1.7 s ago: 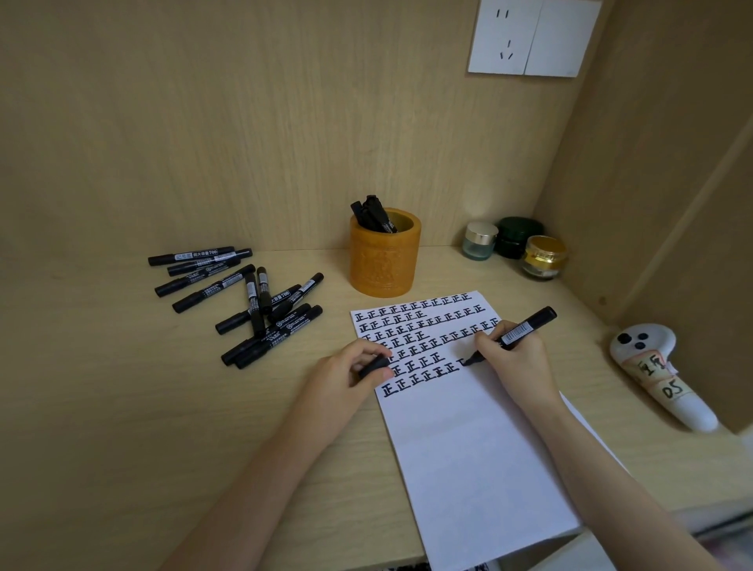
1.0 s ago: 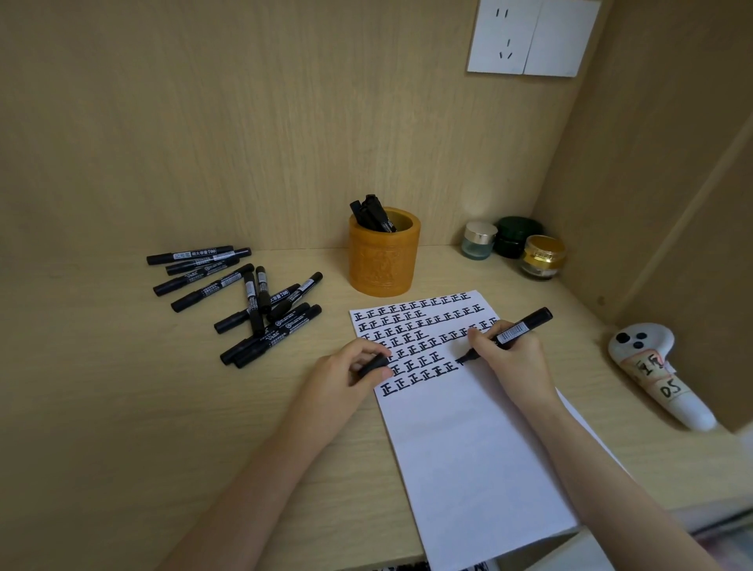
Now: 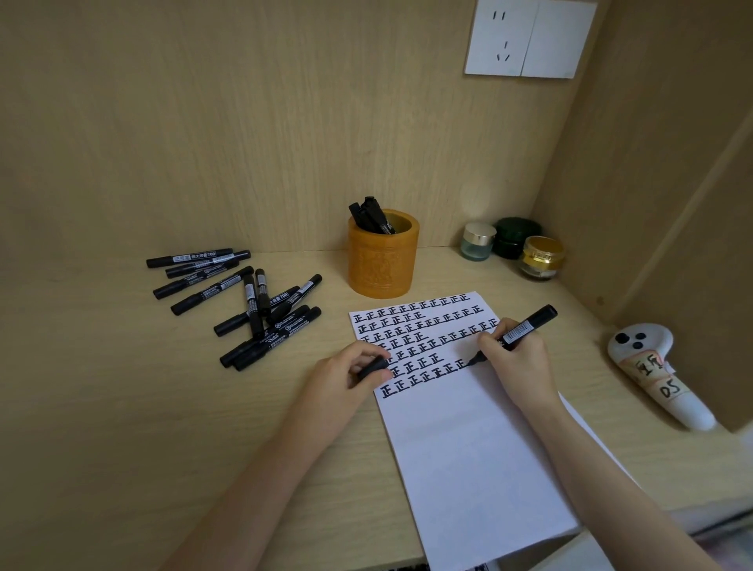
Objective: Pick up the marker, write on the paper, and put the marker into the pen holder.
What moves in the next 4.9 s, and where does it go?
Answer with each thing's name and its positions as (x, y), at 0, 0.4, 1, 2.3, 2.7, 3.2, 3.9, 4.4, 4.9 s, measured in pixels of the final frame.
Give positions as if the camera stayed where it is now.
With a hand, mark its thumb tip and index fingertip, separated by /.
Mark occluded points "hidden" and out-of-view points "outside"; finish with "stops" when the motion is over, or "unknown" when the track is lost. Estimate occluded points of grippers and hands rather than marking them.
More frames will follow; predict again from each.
black marker: (514, 334) (524, 331) (446, 326) (388, 334) (397, 280) (403, 187) (381, 213) stops
black marker: (279, 338) (279, 338) (279, 338) (279, 338) (279, 338) (279, 338) (274, 335) (280, 346) (364, 332)
left hand: (394, 373)/(394, 356) (391, 370)/(398, 350) (389, 364)/(379, 348) (368, 338)/(368, 327) (352, 331)/(351, 318) (315, 340)/(320, 321) (302, 345)/(300, 319) (295, 344)/(286, 319) (365, 338)/(369, 323)
right hand: (482, 335)/(493, 348) (482, 315)/(495, 339) (420, 305)/(445, 334) (390, 340)/(390, 322) (391, 294)/(396, 283) (404, 187)/(410, 173) (409, 227)/(410, 221) (414, 277)/(402, 275) (368, 315)/(360, 314)

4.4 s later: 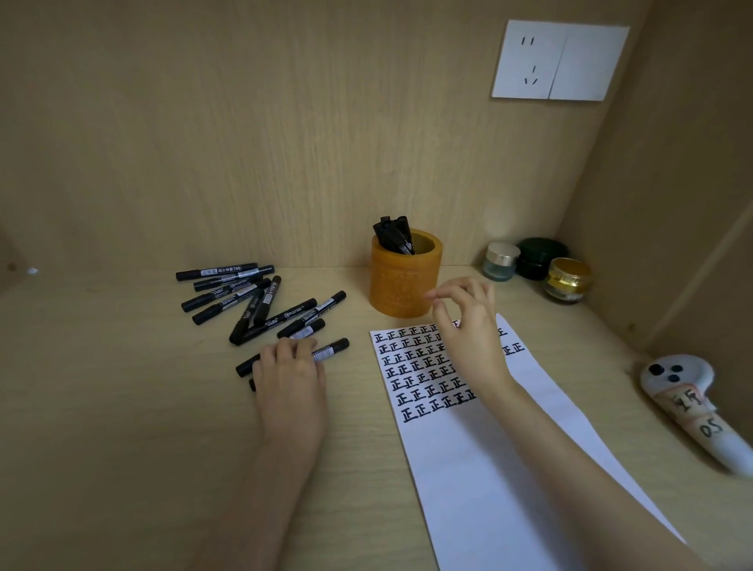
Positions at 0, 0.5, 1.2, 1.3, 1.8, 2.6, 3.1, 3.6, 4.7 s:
black marker: (301, 364) (387, 355) (413, 356) (414, 356) (530, 340) (551, 357) (544, 360) (549, 359) (550, 359)
left hand: (316, 362)/(308, 337) (387, 361)/(392, 345) (399, 367)/(399, 377) (409, 367)/(404, 379) (400, 377)/(414, 357) (411, 394)/(414, 379) stops
right hand: (437, 299)/(425, 297) (391, 339)/(383, 336) (401, 346)/(406, 354) (406, 346)/(409, 354) (524, 321)/(514, 332) (510, 349)/(523, 368) (503, 349)/(521, 371) (510, 348)/(526, 370) (513, 352)/(529, 371)

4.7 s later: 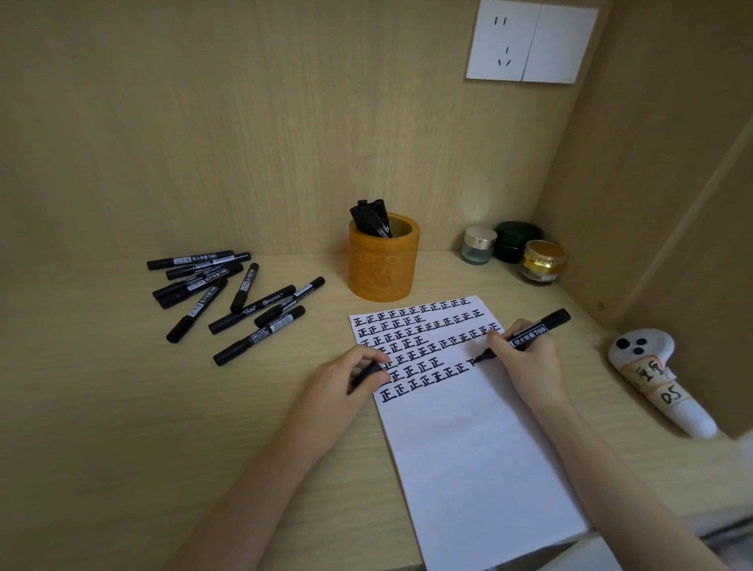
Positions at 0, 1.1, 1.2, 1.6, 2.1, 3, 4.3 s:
black marker: (524, 336) (519, 337) (519, 337) (527, 336) (520, 324) (413, 337) (387, 334)
left hand: (389, 372)/(393, 359) (389, 373)/(393, 360) (390, 372)/(394, 359) (389, 374)/(394, 361) (393, 377)/(389, 357) (389, 373)/(375, 362) (366, 344)/(364, 329)
right hand: (489, 331)/(504, 349) (485, 337)/(505, 353) (487, 336)/(506, 351) (494, 336)/(510, 348) (488, 300)/(496, 328) (389, 321)/(410, 345) (423, 304)/(429, 298)

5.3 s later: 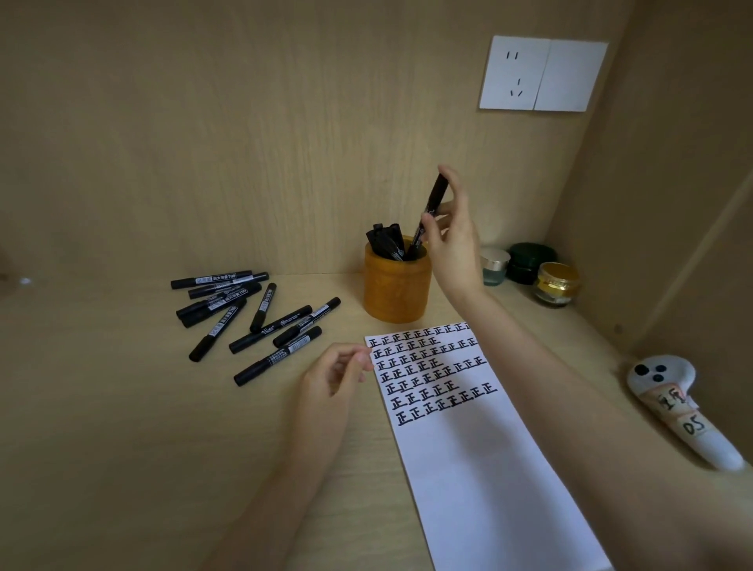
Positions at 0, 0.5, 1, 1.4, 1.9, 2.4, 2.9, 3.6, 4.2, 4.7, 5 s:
black marker: (429, 213) (412, 240) stops
black marker: (278, 356) (278, 356) (278, 356) (283, 360) (312, 358) (393, 363) (400, 366) (534, 350) (550, 357) stops
left hand: (363, 356)/(374, 353) (359, 355)/(370, 350) (325, 353)/(327, 334) (281, 367)/(273, 348) (308, 360)/(306, 348) (386, 375)/(391, 367) (399, 380)/(407, 385) (405, 410)/(411, 368) (403, 406)/(414, 385) stops
right hand: (429, 214)/(446, 164) (405, 233)/(413, 206) (413, 266)/(427, 234) (413, 324)/(403, 308) (414, 343)/(400, 337) (394, 340)/(386, 353) (409, 345)/(396, 360) (518, 334)/(496, 343) (514, 351)/(517, 371) (508, 350)/(514, 372) (515, 351)/(520, 370)

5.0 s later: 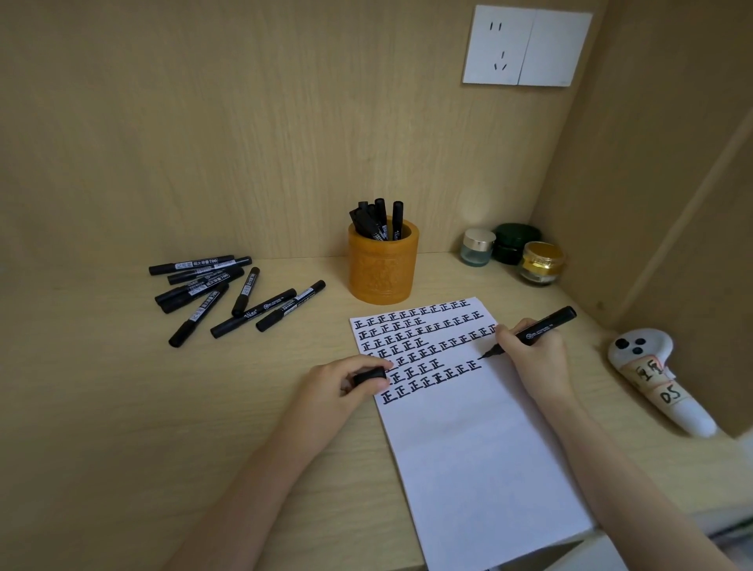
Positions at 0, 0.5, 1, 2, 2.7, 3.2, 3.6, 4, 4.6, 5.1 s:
black marker: (529, 332) (530, 334) (531, 335) (532, 334) (538, 334) (539, 325) (464, 329) (417, 342) (405, 335) (389, 334)
left hand: (388, 382)/(396, 363) (389, 382)/(398, 364) (388, 383)/(398, 362) (387, 382)/(396, 363) (388, 383)/(397, 363) (386, 376)/(397, 353) (386, 375)/(376, 356) (388, 375)/(377, 359) (375, 360)/(372, 357) (369, 352)/(369, 333)
right hand: (499, 328)/(503, 347) (499, 333)/(506, 350) (501, 332)/(508, 349) (499, 336)/(509, 352) (506, 335)/(516, 350) (498, 308)/(505, 324) (436, 309)/(457, 338) (398, 322)/(420, 349) (377, 323)/(397, 342) (404, 302)/(390, 323)

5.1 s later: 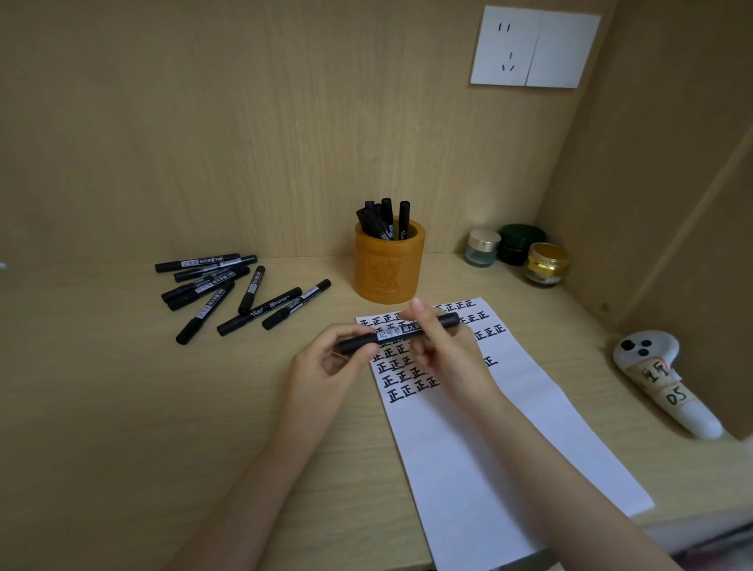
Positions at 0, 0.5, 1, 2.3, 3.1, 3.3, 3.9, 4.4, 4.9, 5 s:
black marker: (398, 333) (394, 357) (400, 288) (413, 217) stops
black marker: (296, 304) (296, 304) (296, 304) (307, 308) (391, 301) (389, 316) (412, 333) (487, 313) (548, 328) (552, 329)
left hand: (376, 351)/(376, 331) (376, 347)/(373, 329) (374, 335)/(371, 317) (296, 324)/(292, 306) (364, 336)/(370, 317) (381, 339)/(387, 331) (393, 353)/(395, 374) (374, 354)/(396, 346) (389, 372)/(393, 354) (390, 373)/(394, 356)
right hand: (412, 301)/(397, 322) (393, 362)/(394, 352) (393, 299)/(395, 273) (415, 211)/(417, 183) (371, 290)/(373, 304) (372, 307)/(375, 324) (388, 327)/(397, 361) (466, 297)/(471, 321) (502, 314)/(516, 341) (508, 318)/(517, 340)

